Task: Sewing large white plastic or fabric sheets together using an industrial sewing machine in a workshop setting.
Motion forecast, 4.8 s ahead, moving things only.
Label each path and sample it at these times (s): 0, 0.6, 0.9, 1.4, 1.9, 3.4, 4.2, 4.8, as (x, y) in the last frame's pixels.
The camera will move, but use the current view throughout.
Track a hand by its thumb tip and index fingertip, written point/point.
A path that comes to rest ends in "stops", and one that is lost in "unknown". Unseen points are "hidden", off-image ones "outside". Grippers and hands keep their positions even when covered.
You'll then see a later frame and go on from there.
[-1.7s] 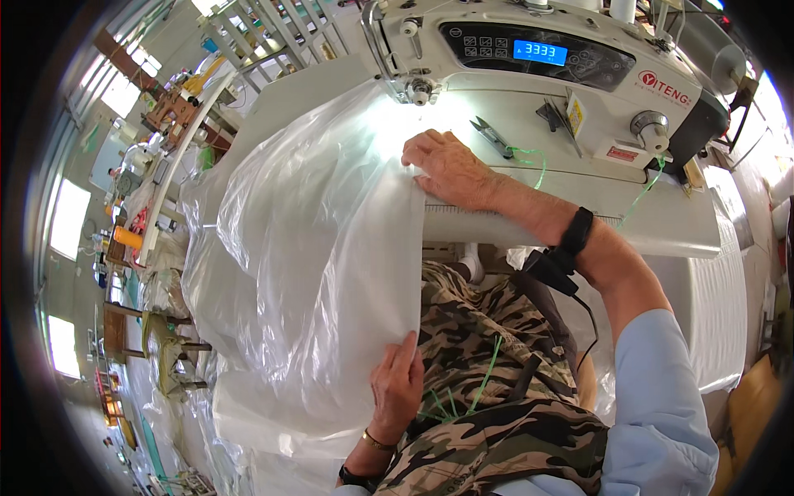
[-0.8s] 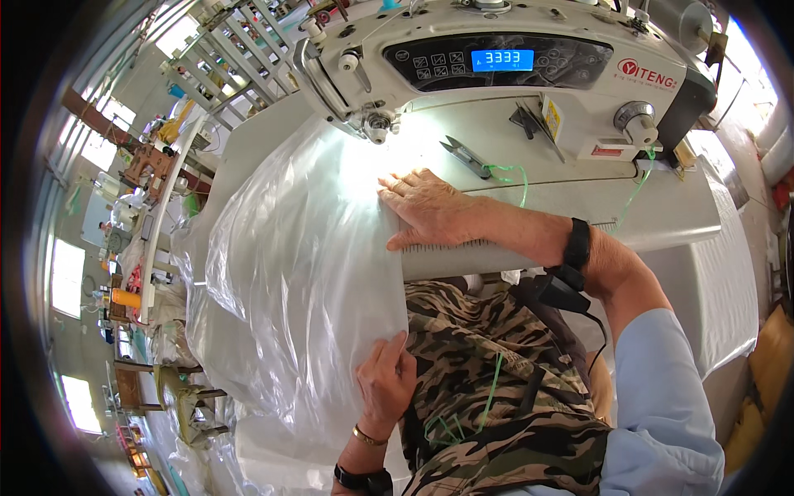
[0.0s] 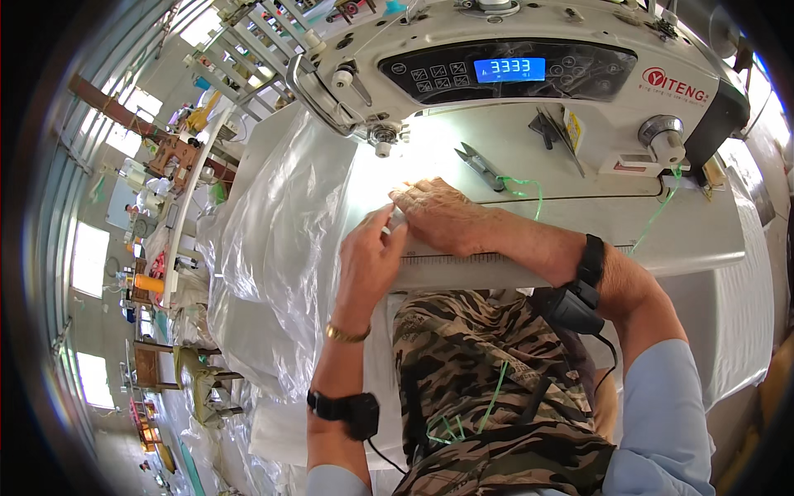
white woven sheet with clear plastic liner: (298, 273) (298, 307) (304, 293) (299, 297) (307, 289) (332, 315) (319, 340) (320, 336)
left hand: (394, 232)/(391, 217) (315, 246)/(300, 225) (319, 242)/(303, 219) unknown
right hand: (410, 226)/(399, 201) (415, 276)/(400, 241) (391, 326)/(389, 321) (374, 343)/(370, 339) (358, 341)/(349, 328) (475, 366)/(478, 354) (413, 402)/(414, 405) (464, 359)/(470, 337)

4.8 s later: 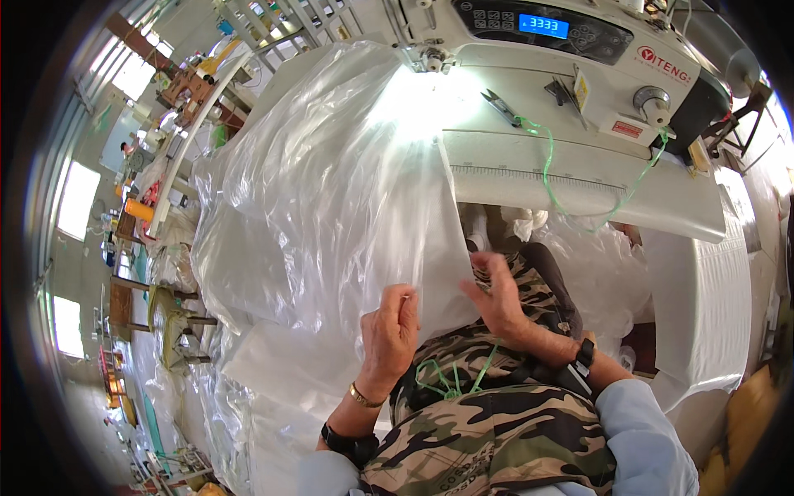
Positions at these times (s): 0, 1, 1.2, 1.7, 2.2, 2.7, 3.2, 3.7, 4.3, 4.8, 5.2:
white woven sheet with clear plastic liner: (329, 236) (314, 247) (315, 243) (315, 245) (334, 206) (325, 186) (315, 166) (290, 180) (291, 166) (289, 173) (291, 183)
black thread snips: (502, 109) (502, 109) (502, 109) (502, 109) (502, 109) (502, 109) (502, 109) (502, 109) (502, 109) (491, 106) (476, 110)
left hand: (415, 299)/(411, 293) (420, 313)/(418, 302) (408, 320)/(402, 292) (426, 316)/(425, 296) (440, 312)/(445, 297) (415, 256)/(419, 243) (416, 165)/(418, 158) (429, 145)/(425, 146) (422, 144)/(419, 145) (418, 121)/(415, 127) (401, 106)/(398, 108)
right hand: (464, 282)/(472, 260) (431, 334)/(432, 329) (393, 304)/(394, 301) (443, 203)/(447, 200) (430, 139)/(434, 121) (423, 155)/(430, 121) (423, 155)/(421, 122) (443, 143)/(431, 125) (444, 141)/(434, 124) (486, 118)/(499, 106) (484, 119)/(489, 111)

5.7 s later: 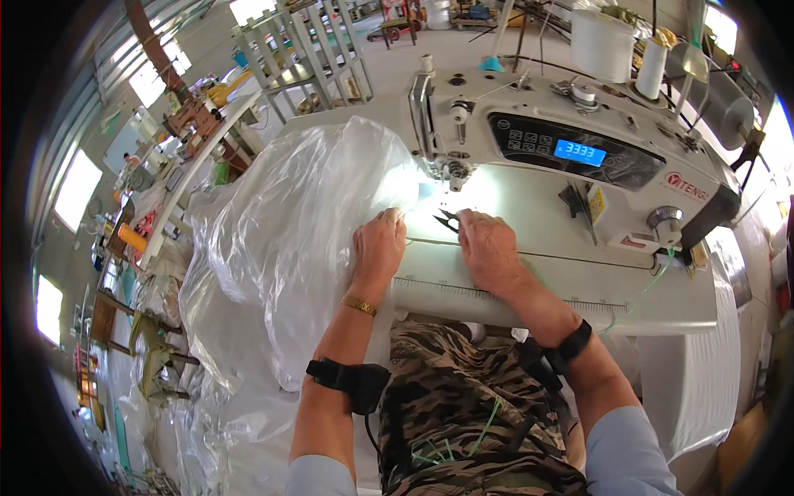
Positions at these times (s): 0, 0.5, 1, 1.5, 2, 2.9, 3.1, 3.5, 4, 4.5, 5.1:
white woven sheet with clear plastic liner: (285, 260) (287, 255) (272, 289) (298, 343) (311, 376) (279, 371) (279, 379) (232, 475) (237, 461) (242, 449) (252, 457)
black thread snips: (455, 223) (437, 211) (510, 212) (518, 221) stops
left hand: (399, 219)/(397, 214) (404, 222)/(403, 217) (406, 219)/(404, 216) (358, 416)/(335, 395) (383, 453)/(348, 458) (231, 491)/(234, 447) (279, 488)/(278, 437) outside/(156, 459) unknown
right hand: (464, 231)/(466, 222) (444, 223)/(444, 214) (495, 216)/(496, 189) (401, 238)/(402, 219) (406, 230)/(405, 211) (346, 270)/(374, 231) (308, 318)/(318, 304) (197, 389)/(201, 389) (305, 398)/(303, 390) (302, 471)/(323, 466) (210, 430)/(235, 414)

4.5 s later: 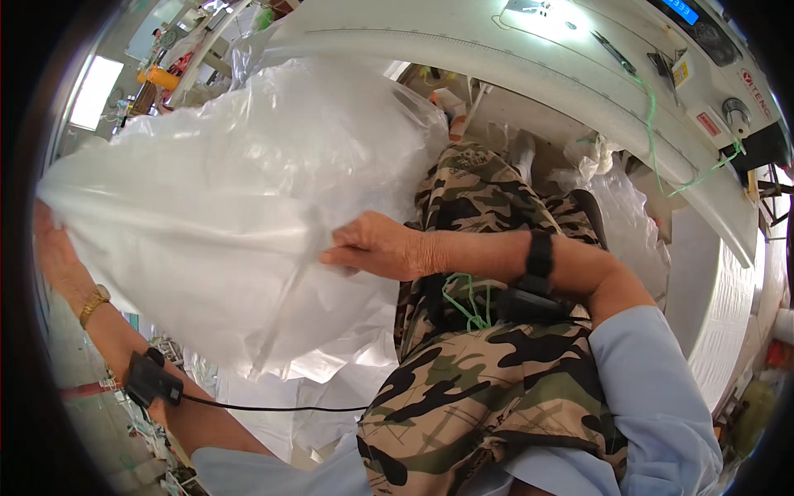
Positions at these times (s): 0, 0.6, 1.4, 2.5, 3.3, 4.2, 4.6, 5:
white woven sheet with clear plastic liner: (254, 223) (267, 221) (272, 242) (508, 163) (521, 198) (520, 197) (513, 186) (510, 192)
white woven sheet: (713, 291) (713, 291) (713, 291) (713, 291) (713, 291) (740, 330) (753, 314) (751, 331)
right hand: (325, 257)/(351, 259) (227, 147)/(266, 147) (235, 117)/(265, 102) (576, 290)/(593, 266) (649, 293)/(663, 288) (676, 360)/(680, 356) (759, 359)/(763, 354) (710, 306)/(714, 301)

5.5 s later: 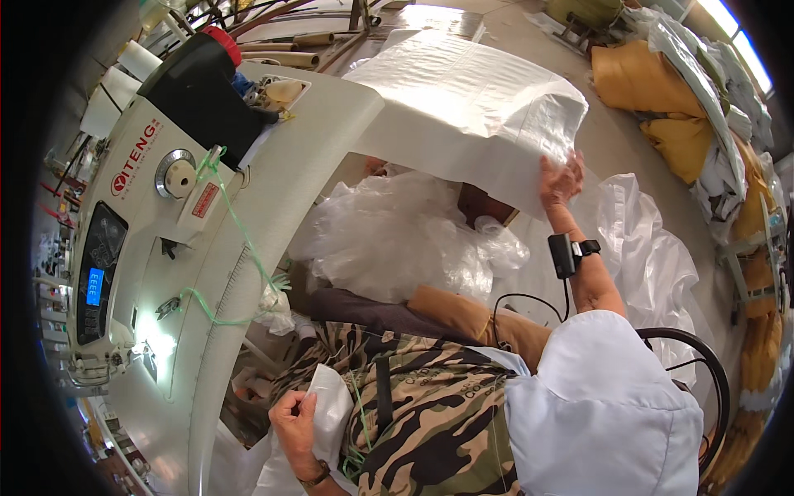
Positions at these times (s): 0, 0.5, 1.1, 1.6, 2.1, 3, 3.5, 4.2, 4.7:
white woven sheet with clear plastic liner: (285, 453) (289, 457) (283, 477) (284, 483) (286, 487) outside outside outside outside
white woven sheet: (471, 105) (473, 102) (467, 123) (468, 127) (467, 130) (428, 194) (411, 218) (386, 270) (395, 275)
left hand: (314, 395)/(307, 403) (319, 392)/(311, 400) (327, 395)/(318, 401) (329, 397)/(320, 404) (326, 397)/(319, 404) (352, 420)/(342, 423) (354, 403)/(352, 403) (362, 385)/(358, 382) (359, 385)/(343, 402)
right hand: (539, 158)/(564, 149) (551, 133)/(547, 134) (536, 180)/(568, 153) (497, 206)/(491, 185) (515, 163)/(516, 159) (433, 295)/(426, 289) (415, 314)/(409, 308) (359, 336)/(361, 354) (384, 378)/(359, 356)

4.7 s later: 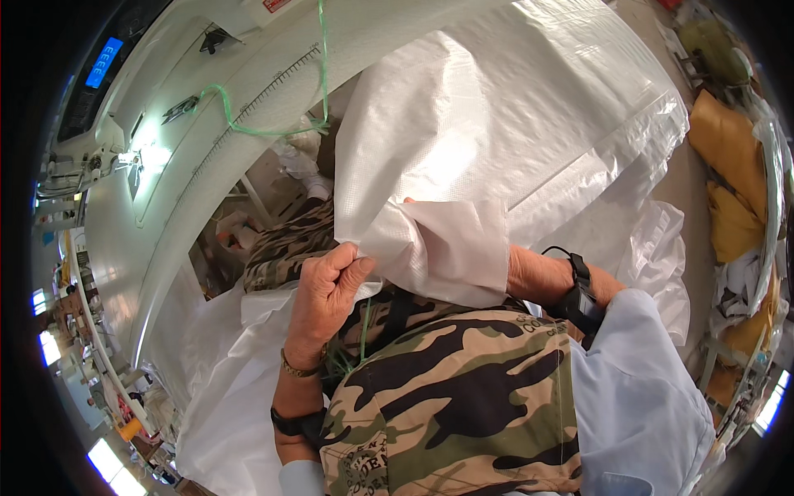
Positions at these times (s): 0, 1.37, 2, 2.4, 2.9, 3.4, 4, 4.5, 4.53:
white woven sheet with clear plastic liner: (236, 397) (239, 361) (234, 352) (231, 362) (203, 395) (256, 384) (274, 396) (291, 399) (292, 402)
white woven sheet: (496, 143) (506, 131) (491, 121) (438, 54) (317, 76) (288, 149) (250, 187) (239, 219) (237, 223)
left hand: (375, 259)/(345, 275) (361, 271)/(322, 287) (352, 257)/(314, 277) (339, 262)/(313, 281) (236, 276)/(219, 254) (156, 354)/(153, 332) (164, 401)/(163, 390) (159, 392)/(165, 389) (159, 393)/(165, 390)
right hand: (405, 263)/(390, 225) (611, 156)/(595, 167) (564, 92)/(580, 59) (398, 161)/(366, 79) (302, 318)/(242, 300) (506, 32)/(534, 23) (403, 78)/(425, 92) (278, 165)/(279, 130) (255, 188)/(248, 150)

